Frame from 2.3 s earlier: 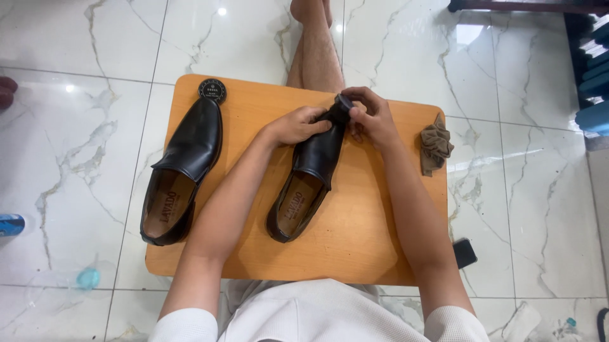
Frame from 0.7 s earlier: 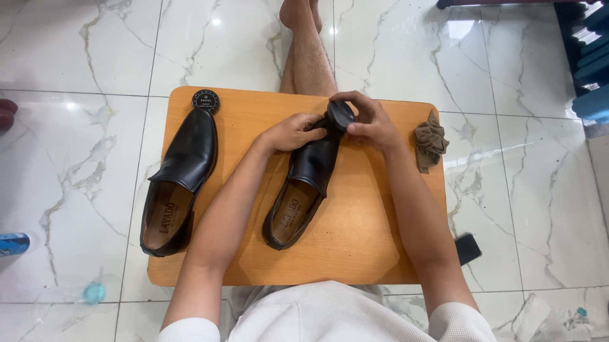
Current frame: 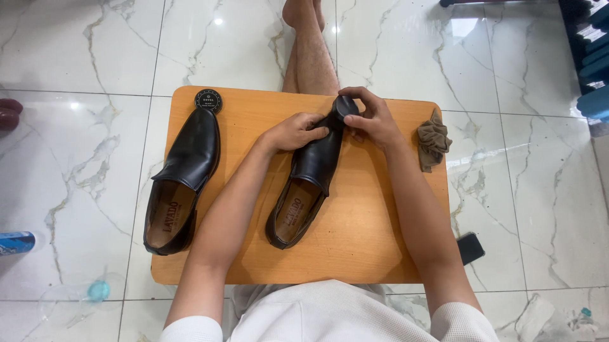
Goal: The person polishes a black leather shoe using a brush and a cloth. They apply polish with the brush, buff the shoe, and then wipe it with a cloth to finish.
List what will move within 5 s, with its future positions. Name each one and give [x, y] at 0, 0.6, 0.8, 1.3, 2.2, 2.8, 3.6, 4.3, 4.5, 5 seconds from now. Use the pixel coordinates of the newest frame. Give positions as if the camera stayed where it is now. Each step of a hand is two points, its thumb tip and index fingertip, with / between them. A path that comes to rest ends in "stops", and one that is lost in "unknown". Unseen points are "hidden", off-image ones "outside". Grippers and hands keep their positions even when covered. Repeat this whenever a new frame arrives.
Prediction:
black leather loafer: [307, 180] [305, 181] [305, 182] [301, 162] [300, 154] [300, 135] [300, 140] [306, 151] stops
black oval shoe brush: [344, 109] [342, 116] [342, 117] [336, 111] [332, 116] [325, 113] [328, 106] [328, 98] [324, 105] [326, 106]
left hand: [328, 133]/[328, 134] [327, 130]/[326, 135] [327, 130]/[325, 136] [309, 105]/[316, 105] [304, 100]/[302, 95] [285, 84]/[289, 75] [295, 94]/[295, 74] [311, 108]/[307, 93] [314, 110]/[308, 100] [317, 113]/[309, 102]
right hand: [345, 121]/[343, 94] [351, 130]/[337, 100] [348, 132]/[336, 99] [319, 126]/[332, 89] [324, 128]/[334, 102] [327, 125]/[325, 97] [326, 115]/[332, 91] [330, 110]/[335, 90] [319, 120]/[330, 90] [325, 120]/[331, 92]

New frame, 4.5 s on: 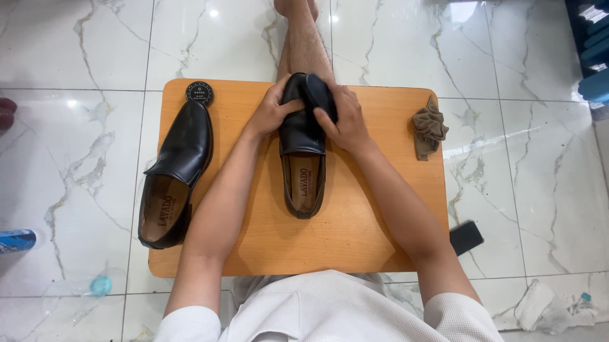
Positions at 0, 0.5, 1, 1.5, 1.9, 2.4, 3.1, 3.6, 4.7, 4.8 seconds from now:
black leather loafer: [303, 144] [302, 146] [302, 146] [305, 142] [310, 134] [308, 117] [309, 115] [305, 128] [310, 113] [310, 114]
black oval shoe brush: [319, 96] [321, 97] [324, 89] [332, 83] [332, 87] [297, 152] [284, 169] [300, 136] [301, 135] [287, 152]
left hand: [308, 101]/[303, 90] [312, 104]/[304, 93] [311, 102]/[304, 90] [333, 120]/[322, 70] [293, 118]/[320, 90] [300, 112]/[314, 96] [305, 110]/[314, 89] stops
right hand: [314, 111]/[325, 80] [320, 111]/[326, 82] [325, 102]/[330, 78] [338, 87]/[339, 71] [340, 103]/[338, 71] [297, 169]/[276, 151] [289, 175]/[267, 158] [311, 148]/[287, 120] [289, 174]/[275, 150] [287, 176]/[264, 164]

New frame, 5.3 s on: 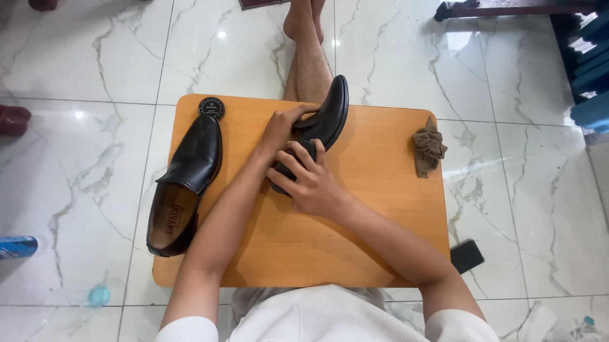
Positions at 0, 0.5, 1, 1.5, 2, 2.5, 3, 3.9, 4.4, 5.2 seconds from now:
black leather loafer: [315, 133] [309, 146] [310, 145] [314, 140] [314, 153] [312, 154] [316, 153] [321, 149] [322, 145] [318, 154]
black oval shoe brush: [295, 163] [307, 149] [305, 158] [294, 185] [305, 174] [311, 159] [315, 154] [307, 168] [300, 180] [310, 165]
left hand: [313, 129]/[321, 109] [308, 129]/[318, 112] [307, 133]/[323, 114] [308, 136]/[325, 116] [313, 137]/[317, 131] [303, 135]/[305, 132] [303, 133]/[305, 134] [304, 132]/[304, 134] [300, 137]/[304, 137] [301, 145]/[302, 141]
right hand: [294, 179]/[268, 172] [305, 178]/[286, 148] [284, 172]/[284, 149] [273, 203]/[282, 177] [288, 184]/[300, 165] [292, 165]/[306, 148] [293, 157]/[311, 141] [284, 170]/[301, 156] [279, 189]/[293, 168] [289, 171]/[308, 153]

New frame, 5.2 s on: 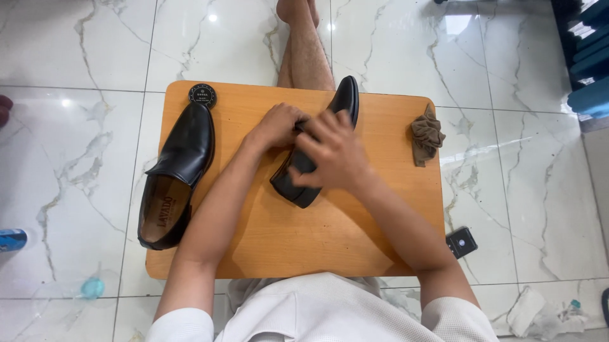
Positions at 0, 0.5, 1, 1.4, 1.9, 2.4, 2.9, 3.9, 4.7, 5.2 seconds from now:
black leather loafer: [316, 144] [319, 133] [318, 136] [319, 133] [318, 141] [319, 136] [337, 160] [320, 147] [299, 180] [299, 180]
black oval shoe brush: [307, 157] [307, 177] [302, 187] [300, 181] [339, 144] [315, 158] [414, 101] [401, 113] [359, 111] [354, 128]
brown polishing cloth: [426, 136] [426, 136] [426, 136] [426, 136] [426, 136] [426, 136] [426, 136] [426, 136] [426, 136] [427, 150]
left hand: [298, 135]/[299, 132] [296, 133]/[300, 129] [296, 133]/[303, 125] [296, 131]/[300, 127] [296, 132]/[300, 129] [295, 129]/[301, 126] [334, 155]/[354, 145] [309, 117]/[314, 82] [308, 131]/[320, 122] [304, 129]/[318, 123]
right hand: [286, 162]/[305, 144] [278, 195]/[293, 170] [274, 213]/[282, 184] [276, 203]/[283, 174] [305, 159]/[321, 141] [282, 161]/[303, 150] [417, 86]/[391, 90] [380, 96]/[367, 98] [353, 111]/[379, 86] [422, 101]/[430, 108]

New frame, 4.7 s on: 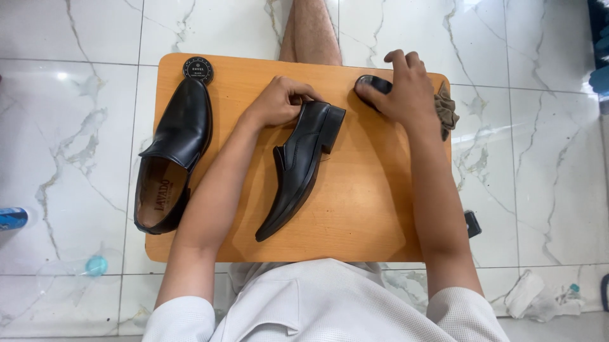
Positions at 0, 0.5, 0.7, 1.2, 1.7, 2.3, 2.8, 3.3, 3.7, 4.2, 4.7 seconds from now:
black oval shoe brush: [374, 90] [375, 113] stops
brown polishing cloth: [445, 112] [437, 131] [447, 136] [450, 137] [451, 154] [356, 83] [315, 106] [320, 102] [329, 85] [309, 109] [313, 92]
left hand: [311, 110]/[323, 101] [307, 107]/[322, 101] [307, 109]/[321, 101] [310, 108]/[323, 101] [307, 110]/[319, 100] [309, 108]/[322, 99] [305, 94]/[315, 81] [330, 91]/[331, 79] [305, 59]/[310, 39] [284, 85]/[292, 82] [282, 131]/[279, 136]
right hand: [360, 88]/[389, 60] [435, 76]/[443, 84] [438, 125]/[452, 120] [448, 123]/[450, 115] [440, 90]/[440, 126] [357, 108]/[371, 116] [332, 109]/[340, 103] [337, 83]/[345, 93] [397, 62]/[400, 71] [381, 94]/[386, 109] [305, 112]/[304, 94]

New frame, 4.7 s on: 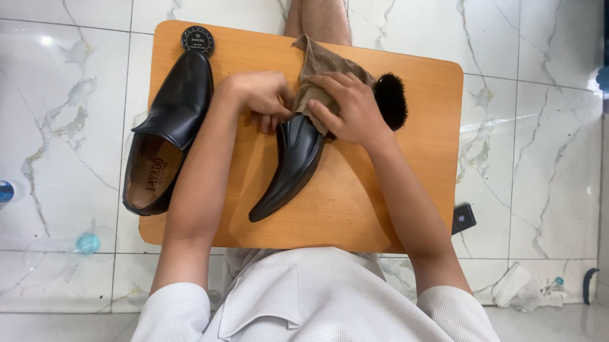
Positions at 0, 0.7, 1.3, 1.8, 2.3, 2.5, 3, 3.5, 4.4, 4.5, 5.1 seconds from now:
black leather loafer: [301, 148] [286, 134] [280, 142] [272, 151] [285, 146] [288, 155] [277, 154] [285, 142] [281, 137] [291, 119] [294, 136]
brown polishing cloth: [324, 78] [332, 74] [295, 102] [291, 110] [303, 103] [315, 116] [286, 124] [292, 101] [290, 115] [264, 135] [285, 108]
left hand: [283, 117]/[279, 122] [307, 92]/[300, 85] [304, 72]/[301, 64] [319, 70]/[321, 72] [319, 77]/[317, 82] [320, 83]/[317, 87] [307, 76]/[309, 78] [313, 88]/[305, 77] [305, 64]/[300, 66] [307, 69]/[305, 68] [310, 68]/[324, 58]
right hand: [310, 99]/[310, 78] [302, 111]/[298, 87] [298, 113]/[311, 71] [280, 132]/[300, 81] [309, 101]/[333, 103] [321, 103]/[328, 101] [282, 128]/[294, 81] [290, 108]/[312, 60] [252, 184]/[251, 131] [239, 205]/[233, 159] [276, 186]/[261, 135]

